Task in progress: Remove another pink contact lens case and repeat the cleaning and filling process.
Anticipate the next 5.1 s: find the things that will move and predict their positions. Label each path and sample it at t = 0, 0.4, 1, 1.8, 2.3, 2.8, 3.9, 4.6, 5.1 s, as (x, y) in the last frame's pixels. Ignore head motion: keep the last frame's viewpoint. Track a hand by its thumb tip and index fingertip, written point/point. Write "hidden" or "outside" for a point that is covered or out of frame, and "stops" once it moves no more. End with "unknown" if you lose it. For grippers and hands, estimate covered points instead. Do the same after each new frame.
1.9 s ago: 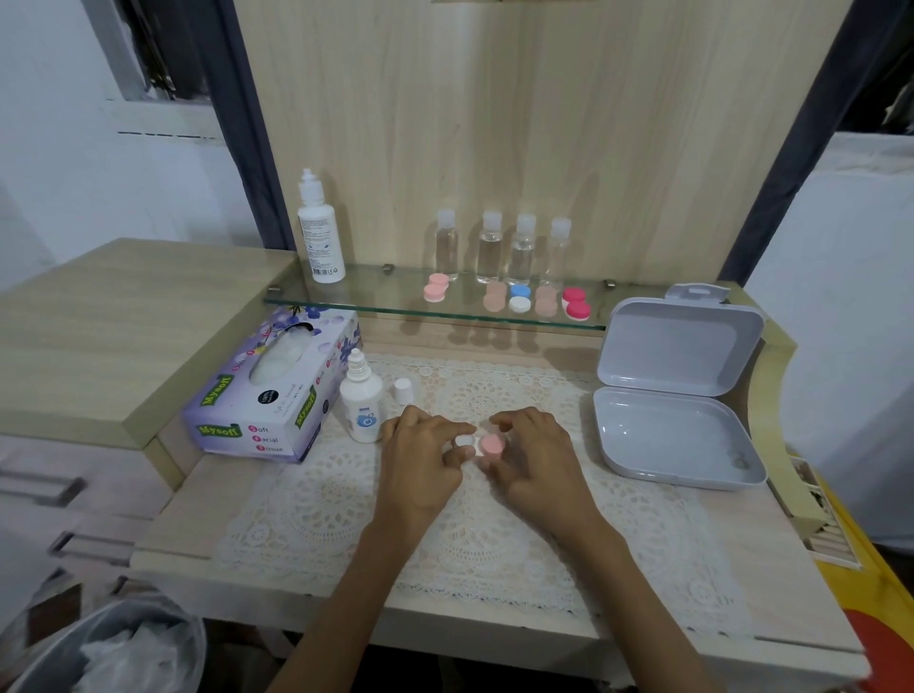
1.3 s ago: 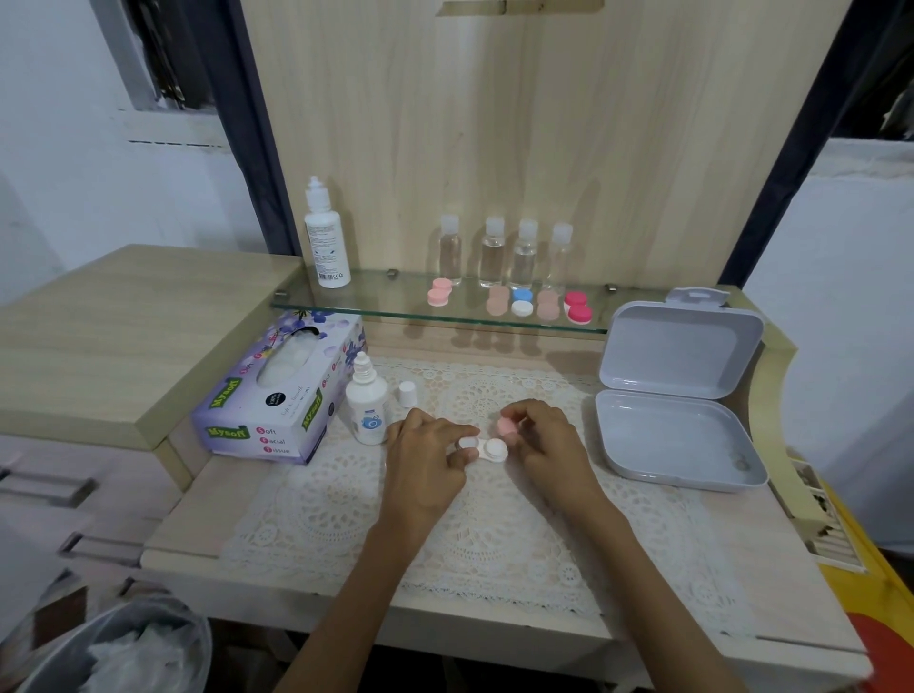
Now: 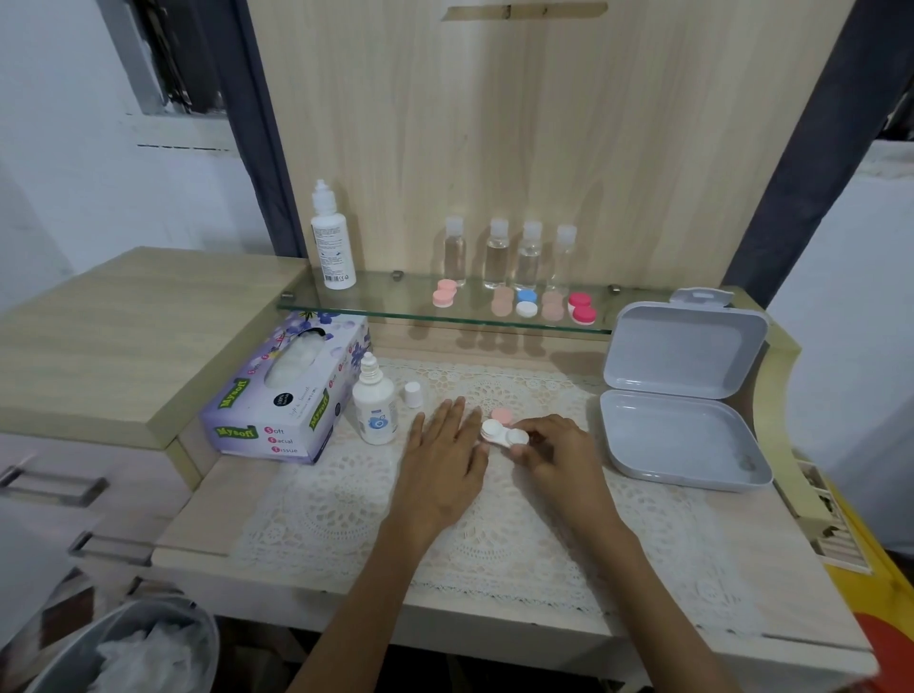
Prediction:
white contact lens case base: (504, 434) (556, 415) (634, 421) (639, 430) (533, 425) (494, 450) stops
white tissue: (297, 360) (297, 360) (297, 360) (297, 360) (297, 360) (297, 360) (313, 348) (305, 345) (279, 283)
left hand: (481, 437)/(476, 399) (482, 438)/(475, 399) (484, 444)/(474, 403) (484, 445)/(476, 404) (491, 450)/(484, 411) (491, 457)/(490, 441) (299, 355)/(307, 353) (278, 313)/(295, 310) (237, 268)/(246, 256)
right hand: (510, 443)/(507, 424) (562, 425)/(565, 407) (647, 435)/(644, 417) (653, 448)/(637, 416) (541, 429)/(545, 412) (503, 449)/(503, 437) stops

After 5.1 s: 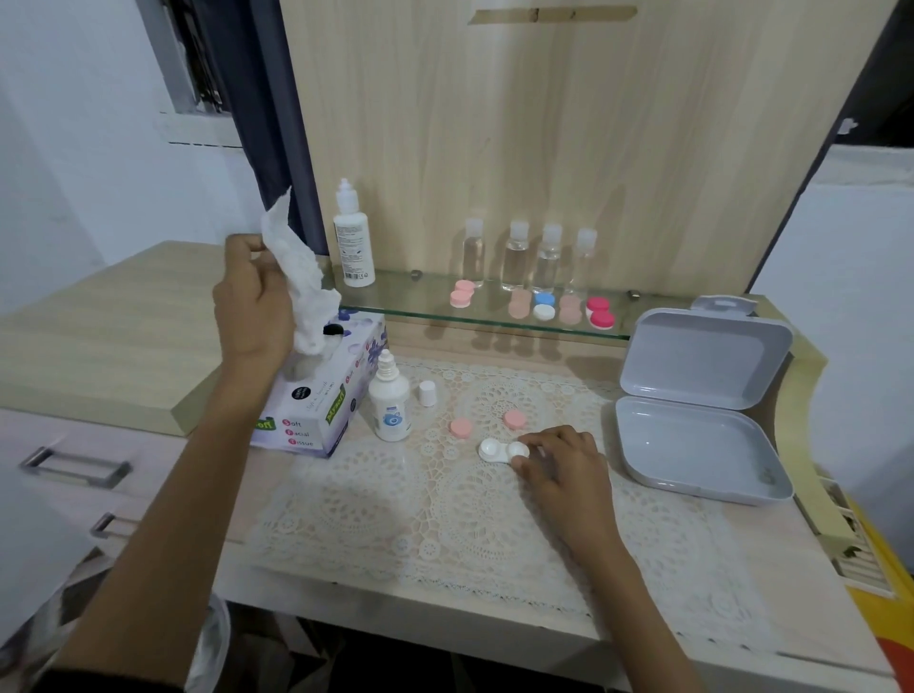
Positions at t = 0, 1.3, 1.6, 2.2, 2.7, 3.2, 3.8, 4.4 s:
white tissue: (301, 279) (512, 442) (515, 439) (492, 440) (492, 449) (491, 453) (490, 455) (474, 417)
left hand: (262, 263)/(271, 252) (491, 464)/(489, 455) (490, 453)/(495, 445) (477, 434)/(480, 433) (491, 440)/(498, 446) (491, 433)/(487, 452) (488, 425)/(467, 458) (456, 411)/(467, 419)

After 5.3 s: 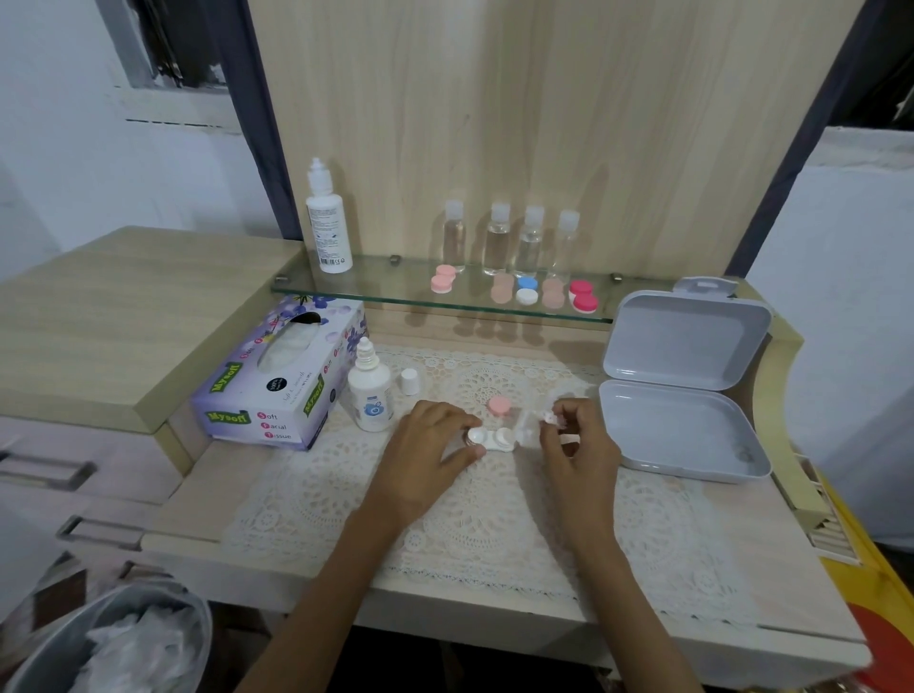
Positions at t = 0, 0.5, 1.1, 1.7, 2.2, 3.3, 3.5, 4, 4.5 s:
white tissue: (538, 429) (498, 428) (496, 432) (517, 414) (490, 421) (526, 415) (530, 414) (510, 427) (517, 431)
right hand: (547, 419)/(544, 418) (503, 446)/(500, 440) (498, 458)/(510, 451) (526, 435)/(514, 422) (505, 443)/(495, 429) (539, 417)/(524, 420) (544, 415)/(529, 399) (511, 415)/(497, 425) (504, 418)/(501, 439)

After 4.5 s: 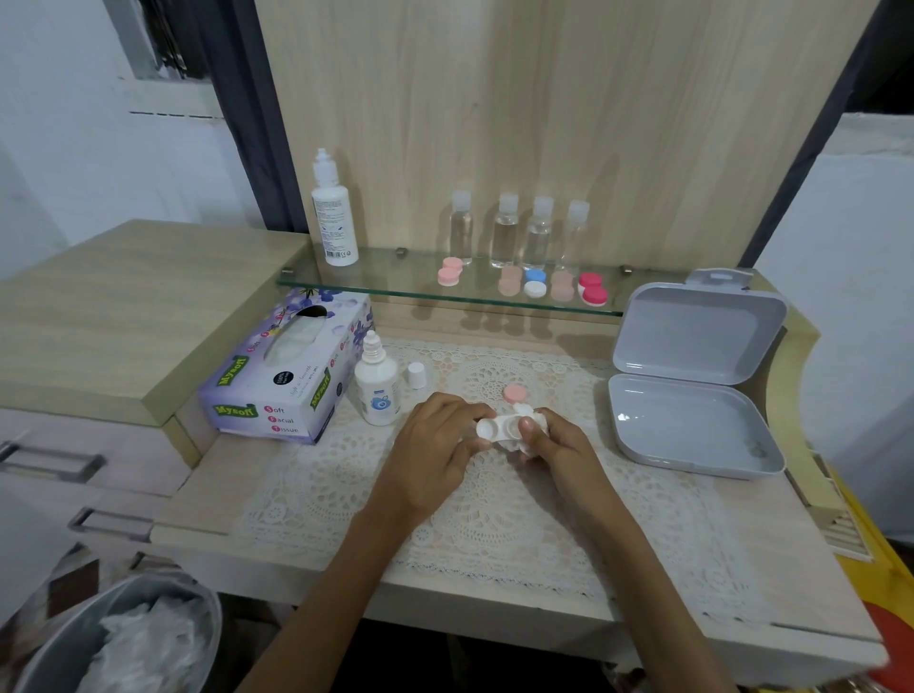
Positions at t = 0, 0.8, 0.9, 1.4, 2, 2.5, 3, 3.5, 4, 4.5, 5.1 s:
white tissue: (526, 426) (549, 419) (546, 419) (533, 412) (503, 428) (313, 467) (85, 582) (112, 650) (149, 649) (149, 649) hidden
left hand: (488, 434)/(490, 411) (484, 445)/(492, 427) (488, 448)/(493, 431) (490, 448)/(494, 425) (454, 435)/(463, 424) (235, 478)/(258, 468) (27, 596)/(48, 577) outside/(61, 666) outside/(81, 679) (72, 616)/(89, 592) (240, 455)/(261, 438)
right hand: (512, 412)/(509, 433) (560, 398)/(546, 419) (560, 405)/(547, 422) (550, 408)/(547, 391) (521, 419)/(520, 404) (311, 456)/(311, 444) (56, 571)/(59, 564) (135, 640)/(117, 648) (165, 643)/(134, 632) (80, 614)/(57, 591) (289, 477)/(263, 469)

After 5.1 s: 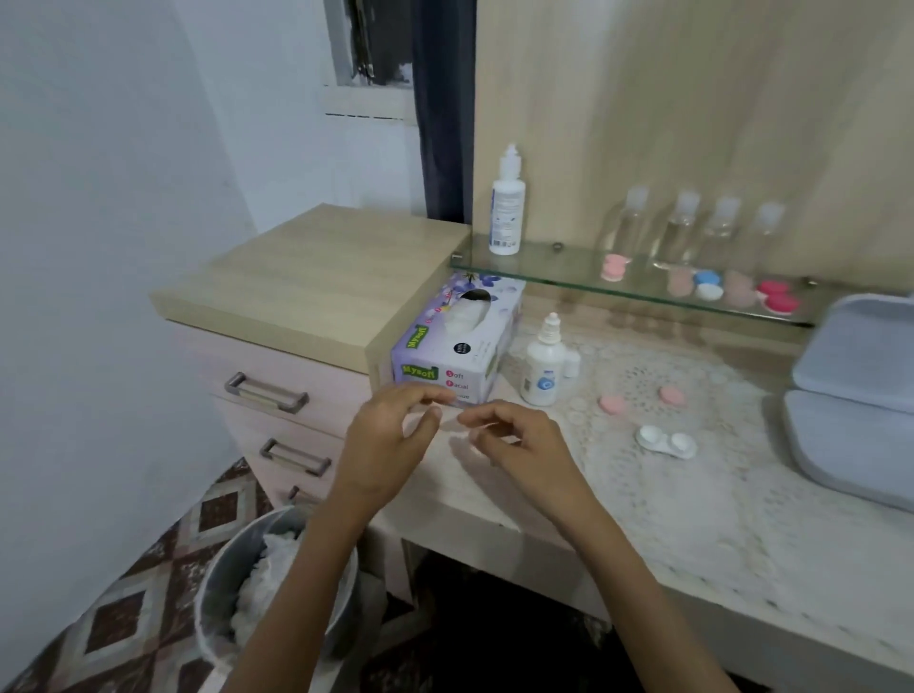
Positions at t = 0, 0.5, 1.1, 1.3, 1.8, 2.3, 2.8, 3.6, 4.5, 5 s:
small white solution bottle with blue label: (544, 364) (544, 358) (565, 374) (576, 399) (585, 419) (592, 420) (596, 418) (597, 419) (599, 407) (625, 421)
left hand: (437, 408)/(450, 397) (564, 381)/(536, 335) (580, 400)/(571, 359) (586, 424)/(583, 379) (593, 442)/(604, 395) (597, 442)/(609, 402) (599, 433)/(608, 400) (598, 432)/(607, 398) (615, 431)/(606, 385) (628, 437)/(639, 399)
right hand: (474, 434)/(458, 422) (665, 438)/(670, 411) (666, 449)/(668, 428) (669, 448)/(670, 429) (668, 449)/(670, 425) (666, 448)/(669, 422) (666, 445)/(670, 422) (668, 446)/(670, 423) (675, 451)/(674, 419) (675, 453)/(679, 422)

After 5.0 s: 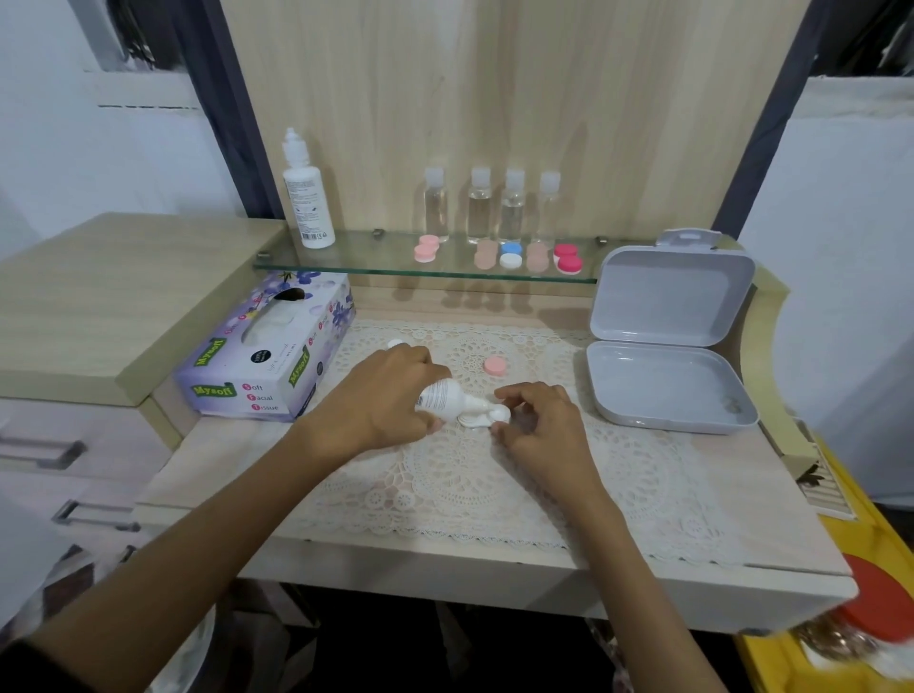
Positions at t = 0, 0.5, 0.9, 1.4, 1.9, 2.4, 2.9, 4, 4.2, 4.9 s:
pink lens case cap: (437, 385) (437, 385) (437, 385) (437, 385) (437, 385) (437, 385) (437, 385) (468, 406) stops
small white solution bottle with blue label: (443, 400) (453, 400) (455, 400) (454, 400) (403, 374) (340, 368) stops
left hand: (442, 417)/(454, 376) (442, 406)/(450, 384) (441, 403)/(445, 386) (443, 402)/(446, 383) (420, 396)/(401, 352) (362, 380)/(331, 350) (359, 371)/(357, 331) (471, 410)/(473, 398) (472, 413)/(475, 406) (480, 415)/(473, 398)

